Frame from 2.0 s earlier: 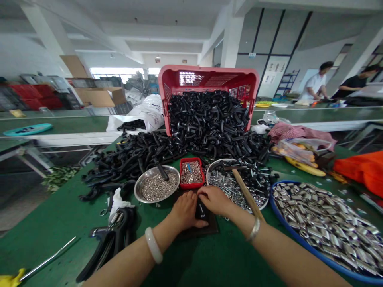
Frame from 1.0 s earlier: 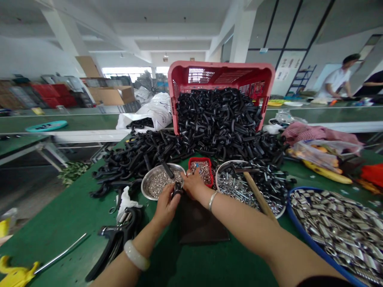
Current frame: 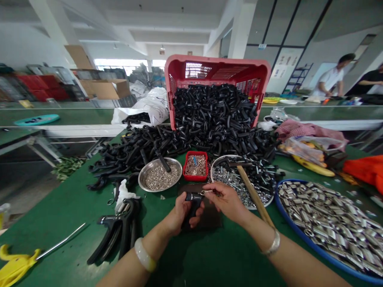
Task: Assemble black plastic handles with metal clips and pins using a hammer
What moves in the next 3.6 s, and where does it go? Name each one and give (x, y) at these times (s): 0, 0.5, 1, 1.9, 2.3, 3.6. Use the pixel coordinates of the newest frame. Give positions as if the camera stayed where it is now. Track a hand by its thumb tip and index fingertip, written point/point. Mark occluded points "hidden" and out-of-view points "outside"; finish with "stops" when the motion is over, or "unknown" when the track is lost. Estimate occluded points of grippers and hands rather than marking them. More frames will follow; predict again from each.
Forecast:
black plastic handle with metal head: (193, 204) (197, 211) (197, 211) (202, 203) stops
metal spring pin with clip: (206, 192) (210, 194) (209, 203) (215, 201) stops
left hand: (185, 190)/(203, 206) (191, 196)/(210, 217) (195, 197)/(208, 216) (198, 172)/(196, 169) (194, 167)/(194, 166) (209, 192)/(206, 194)
right hand: (206, 194)/(203, 189) (215, 197)/(209, 193) (221, 203)/(211, 202) (258, 209)/(255, 200) stops

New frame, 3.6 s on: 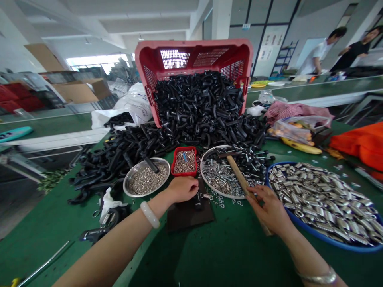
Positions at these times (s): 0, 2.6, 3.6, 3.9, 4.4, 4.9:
wooden-handled hammer: (244, 185) (260, 187) stops
black plastic handle with metal head: (197, 201) (203, 210) (209, 206) (210, 205) (201, 199) (199, 194)
black plastic lever handle: (152, 164) hidden (198, 187) (199, 186) (188, 173) (189, 179)
metal spring pin with clip: (206, 196) (210, 194) (215, 191) (218, 187) (208, 177) (201, 178)
right hand: (250, 197)/(248, 189) (203, 194)/(202, 198) (209, 196)/(210, 199) (210, 190)/(212, 196) (201, 181)/(206, 187) (195, 180)/(199, 184)

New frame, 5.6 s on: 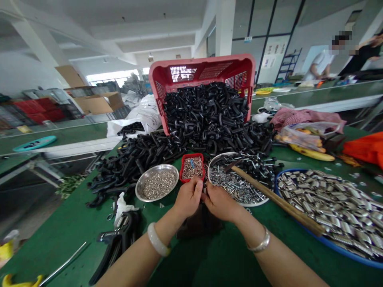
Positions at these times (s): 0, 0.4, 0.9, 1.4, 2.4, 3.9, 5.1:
wooden-handled hammer: (271, 195) (271, 195) (271, 195) (271, 195) (271, 195) (271, 195) (249, 205)
black plastic handle with metal head: (205, 199) (204, 197) (200, 206) (193, 208) (193, 208) (199, 211) (201, 207)
black plastic lever handle: (200, 190) (201, 191) (199, 194) (189, 197) (189, 197) (197, 198) (201, 195)
left hand: (202, 182)/(203, 189) (216, 207)/(203, 182) (206, 221)/(198, 185) (197, 192)/(193, 176) (191, 173)/(192, 170) (204, 219)/(198, 198) (206, 224)/(204, 188)
right hand: (202, 192)/(201, 191) (204, 188)/(203, 194) (198, 172)/(200, 174) (195, 170)/(196, 170) (216, 206)/(208, 202) (216, 202)/(207, 192) (255, 220)/(249, 198)

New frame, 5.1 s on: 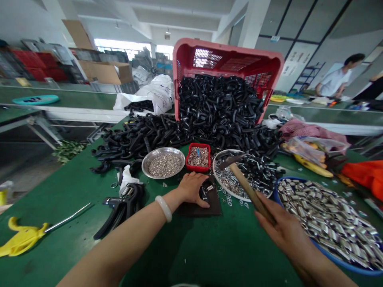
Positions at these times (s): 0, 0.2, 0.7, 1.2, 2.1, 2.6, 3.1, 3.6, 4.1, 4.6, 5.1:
wooden-handled hammer: (254, 199) (243, 211) (262, 183) (267, 191) stops
black plastic handle with metal head: (203, 194) (204, 193) (201, 196) (200, 185) (199, 196) (198, 196) (196, 198) (196, 198) (196, 198) (201, 195) (200, 195)
black plastic lever handle: (205, 183) (206, 184) (196, 182) (193, 180) (193, 179) (197, 180) (189, 186) (189, 186) (189, 186) (200, 186) (200, 187)
metal spring pin with clip: (210, 188) (210, 189) (209, 190) (208, 180) (208, 183) stops
left hand: (209, 209)/(210, 177) (208, 209)/(209, 177) (207, 206)/(202, 185) (205, 167)/(200, 185) (199, 180)/(197, 172) (193, 174)/(193, 169) (168, 168)/(168, 167) (166, 168)/(166, 167) (170, 167)/(170, 167) (199, 182)/(201, 180) (198, 182)/(199, 181)
right hand: (258, 213)/(255, 193) (254, 229)/(245, 207) (262, 186)/(257, 179) (213, 183)/(209, 180) (197, 153)/(199, 153) (195, 155)/(195, 153) unknown

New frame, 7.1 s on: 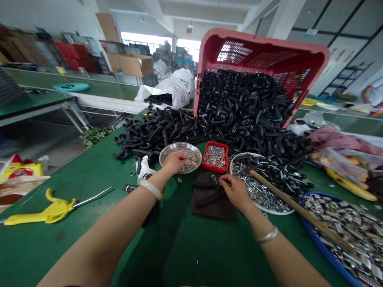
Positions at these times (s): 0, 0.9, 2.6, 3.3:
wooden-handled hammer: (292, 205) (292, 205) (284, 196) (284, 220)
black plastic handle with metal head: (212, 199) (211, 195) (223, 194) (223, 196)
black plastic lever handle: (205, 185) (209, 184) (218, 184) (215, 183)
left hand: (187, 160)/(188, 160) (206, 181)/(208, 181) (221, 202)/(224, 190) (215, 201)/(223, 190)
right hand: (222, 180)/(219, 181) (221, 191)/(214, 186) (297, 210)/(294, 205) (295, 252)/(288, 220)

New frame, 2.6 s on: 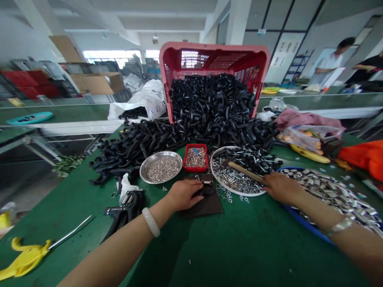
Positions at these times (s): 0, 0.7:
wooden-handled hammer: (257, 179) (254, 200)
right hand: (268, 187)/(267, 184) (265, 224)/(258, 199)

